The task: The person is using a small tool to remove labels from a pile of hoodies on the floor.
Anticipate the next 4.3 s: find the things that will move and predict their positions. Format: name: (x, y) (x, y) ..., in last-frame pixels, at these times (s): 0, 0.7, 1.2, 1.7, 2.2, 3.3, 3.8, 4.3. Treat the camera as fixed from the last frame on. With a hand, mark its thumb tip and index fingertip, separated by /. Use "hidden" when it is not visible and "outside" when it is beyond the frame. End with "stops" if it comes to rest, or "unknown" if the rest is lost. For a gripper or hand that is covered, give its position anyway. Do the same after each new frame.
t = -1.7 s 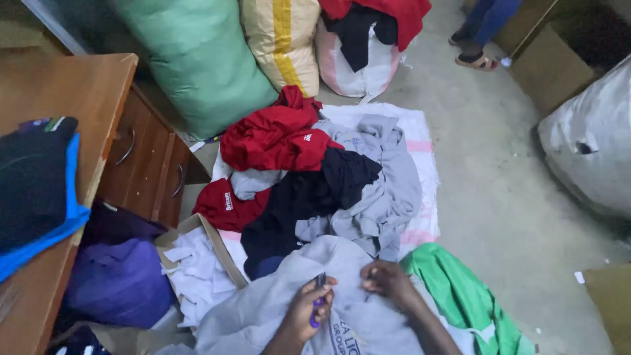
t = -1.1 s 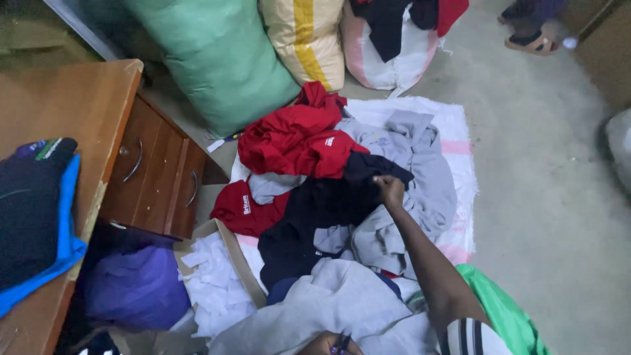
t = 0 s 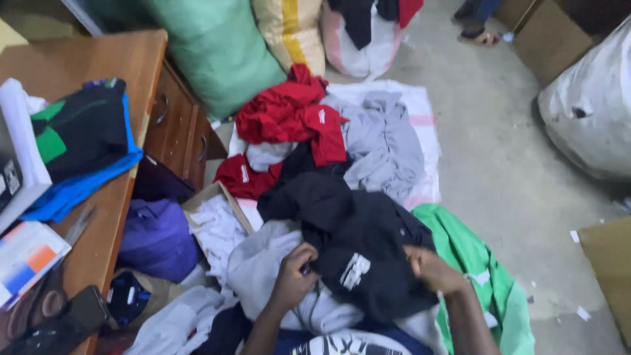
black garment with white Britam logo: (353, 242) (375, 243) (376, 243) (378, 248) (377, 241) (371, 238) stops
small purple thread snips: (306, 267) (323, 247) hidden hidden hidden (371, 280) stops
left hand: (320, 272)/(315, 265) (343, 250)/(343, 230) (356, 237)/(348, 231) (356, 254)/(347, 246) (363, 280)/(359, 240) (372, 286)/(367, 261) stops
right hand: (412, 272)/(399, 267) (392, 236)/(387, 221) (409, 248)/(383, 246) (386, 291)/(378, 259) (391, 262)/(383, 251) (393, 268)/(395, 239) (393, 267)/(394, 240) (396, 267)/(394, 247)

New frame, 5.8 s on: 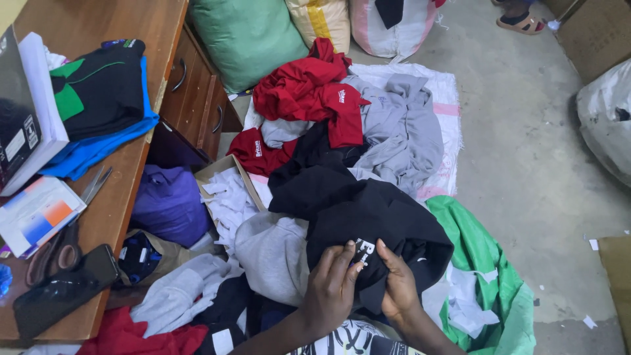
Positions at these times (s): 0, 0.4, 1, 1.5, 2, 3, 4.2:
right hand: (381, 247)/(366, 247) (376, 246)/(372, 240) (378, 248)/(376, 242) (377, 248)/(374, 238) (376, 248)/(370, 245) (376, 250)/(371, 242) (377, 251)/(375, 238)

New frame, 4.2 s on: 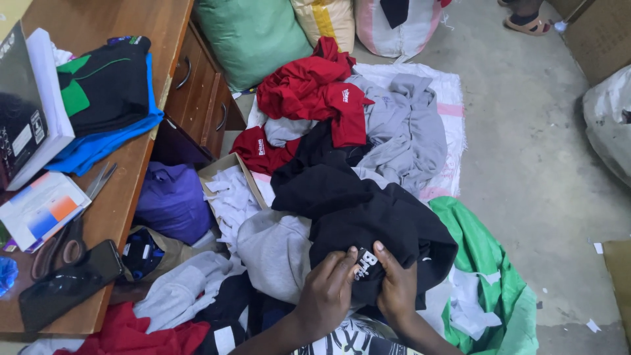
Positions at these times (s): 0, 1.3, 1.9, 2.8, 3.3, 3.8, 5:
small purple thread snips: (353, 269) (357, 254) (358, 244) (352, 245) (354, 242) (355, 242) (354, 251)
left hand: (360, 276)/(360, 253) (361, 256)/(363, 237) (353, 250)/(360, 233) (353, 249)/(359, 232) (355, 248)/(358, 234) (351, 246)/(357, 232) (351, 256)/(359, 240)
right hand: (380, 253)/(377, 239) (381, 236)/(374, 230) stops

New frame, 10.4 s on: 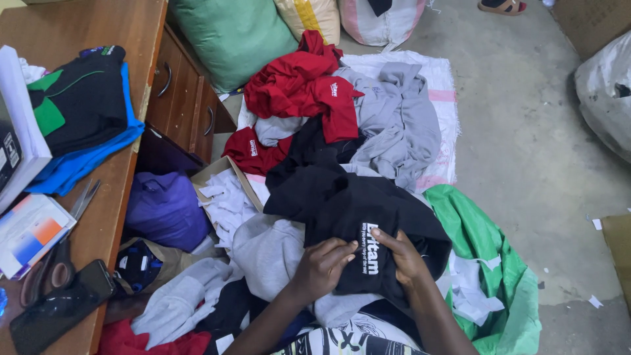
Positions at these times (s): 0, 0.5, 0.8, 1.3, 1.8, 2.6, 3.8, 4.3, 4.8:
small purple thread snips: (353, 252) (361, 259) (359, 262) (360, 262) (360, 262) (359, 260) (356, 259) (342, 265) (340, 276)
left hand: (349, 258)/(355, 245) (358, 264)/(364, 249) (357, 269)/(360, 251) (358, 268)/(362, 251) (357, 267)/(362, 252) (354, 265)/(361, 254) (357, 265)/(360, 251) (354, 265)/(357, 247) (364, 291)/(346, 287)
right hand: (375, 234)/(367, 231) (380, 242)/(377, 235) (377, 239)/(377, 233) (376, 240)/(376, 231) (375, 240)/(376, 232) (374, 241)/(375, 236) (372, 243)/(370, 236) (387, 230)/(374, 233) (385, 230)/(372, 236)

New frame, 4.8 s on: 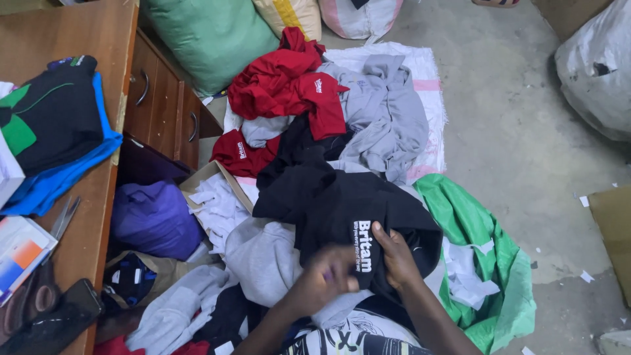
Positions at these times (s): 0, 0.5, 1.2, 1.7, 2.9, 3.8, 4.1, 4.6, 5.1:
black garment with white Britam logo: (351, 217) (351, 218) (353, 217) (352, 218) (352, 216) (349, 281) (319, 267) (361, 245) (361, 245)
small purple thread snips: (330, 276) (336, 272) (343, 266) (343, 268) (343, 262) hidden hidden (323, 211) (310, 203)
left hand: (355, 290)/(337, 286) (320, 243)/(325, 224) (342, 274)/(344, 253) (342, 273)/(347, 256) (340, 267)/(347, 254) (276, 274)/(258, 276) (325, 223)/(332, 224) (335, 214)/(337, 218) (318, 196)/(324, 201)
right hand: (376, 227)/(363, 233) (375, 223)/(363, 232) (364, 249)/(358, 237) (365, 249)/(359, 239) (362, 248)/(358, 238) (426, 269)/(442, 239) (356, 241)/(369, 207) (415, 188)/(415, 189) (371, 151)/(381, 145)

